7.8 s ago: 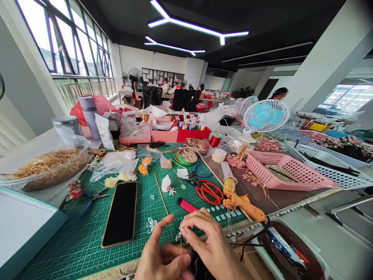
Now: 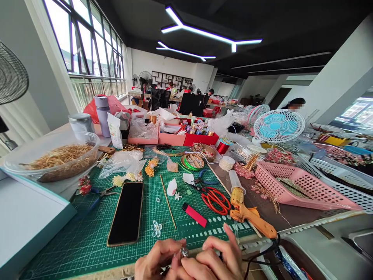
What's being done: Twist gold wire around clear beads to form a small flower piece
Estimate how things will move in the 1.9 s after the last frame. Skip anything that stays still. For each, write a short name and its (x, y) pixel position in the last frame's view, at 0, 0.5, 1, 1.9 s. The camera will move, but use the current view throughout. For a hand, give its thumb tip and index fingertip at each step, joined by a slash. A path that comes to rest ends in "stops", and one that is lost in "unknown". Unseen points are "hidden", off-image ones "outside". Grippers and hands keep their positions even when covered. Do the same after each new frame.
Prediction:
right hand: (189, 256)/(184, 266) (194, 224)/(191, 232) (236, 204)/(235, 219) (184, 232)/(185, 241)

